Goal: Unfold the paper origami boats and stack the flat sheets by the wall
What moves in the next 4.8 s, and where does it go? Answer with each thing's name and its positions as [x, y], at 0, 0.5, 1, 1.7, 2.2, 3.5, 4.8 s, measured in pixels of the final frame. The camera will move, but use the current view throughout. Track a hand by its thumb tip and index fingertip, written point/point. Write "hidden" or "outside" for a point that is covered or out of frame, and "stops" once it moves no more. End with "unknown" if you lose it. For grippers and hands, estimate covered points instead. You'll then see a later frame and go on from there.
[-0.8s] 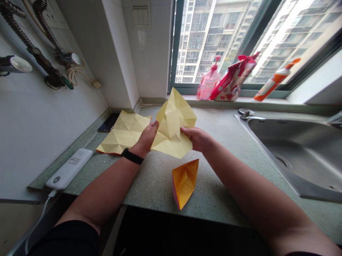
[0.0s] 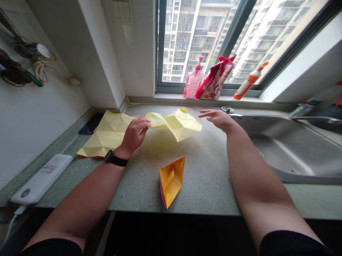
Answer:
pale yellow creased paper sheet: [174, 124] [171, 136] [173, 135] [169, 139] [170, 136] stops
left hand: [148, 127]/[151, 130] [150, 141]/[154, 146] [162, 153]/[162, 135] unknown
right hand: [204, 119]/[199, 116] [167, 135]/[162, 130] [158, 148]/[156, 134] [170, 127]/[175, 120] [191, 129]/[196, 123] [179, 129]/[176, 123] [179, 129]/[183, 122]

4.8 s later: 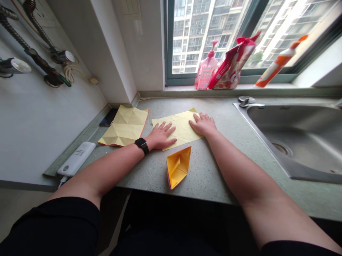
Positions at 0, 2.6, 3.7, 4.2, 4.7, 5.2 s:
pale yellow creased paper sheet: [177, 128] hidden [129, 128] [129, 127] [131, 130] [131, 130]
right hand: [189, 121]/[194, 115] [195, 124]/[193, 118] stops

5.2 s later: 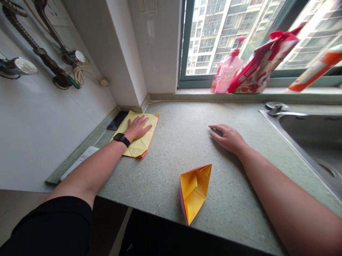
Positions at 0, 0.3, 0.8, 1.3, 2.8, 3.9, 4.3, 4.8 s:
pale yellow creased paper sheet: [138, 135] [136, 135] [132, 133] stops
orange origami boat: [195, 191] [195, 191] [195, 191] [195, 191] [191, 165] [192, 158] [193, 158] [225, 125]
pink origami boat: [183, 203] [183, 203] [183, 203] [183, 203] [184, 174] [186, 144] [185, 157] [189, 184]
left hand: [152, 125]/[148, 118] [153, 128]/[151, 119] [153, 129]/[152, 131] [152, 139]/[153, 133] [193, 153]/[197, 147] [193, 148]/[188, 142] [189, 142]/[188, 143] [197, 158]/[194, 163]
right hand: [211, 132]/[207, 129] [210, 133]/[206, 128] [202, 147]/[195, 144] [197, 156]/[191, 152] [196, 144]/[195, 145] [189, 144]/[190, 145] [190, 141]/[192, 145] [240, 117]/[237, 119]

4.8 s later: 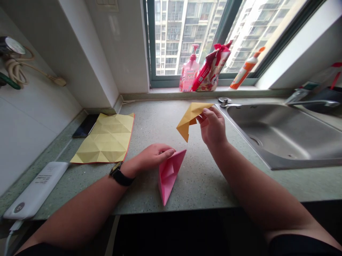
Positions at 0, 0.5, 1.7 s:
orange origami boat: [191, 118] [168, 138] [164, 143]
pink origami boat: [170, 174] [171, 182] [171, 182]
left hand: [174, 149]/[173, 155] [170, 143]/[163, 123] [159, 134]/[162, 129]
right hand: [201, 110]/[200, 112] [169, 133]/[170, 136] [169, 131]/[169, 133]

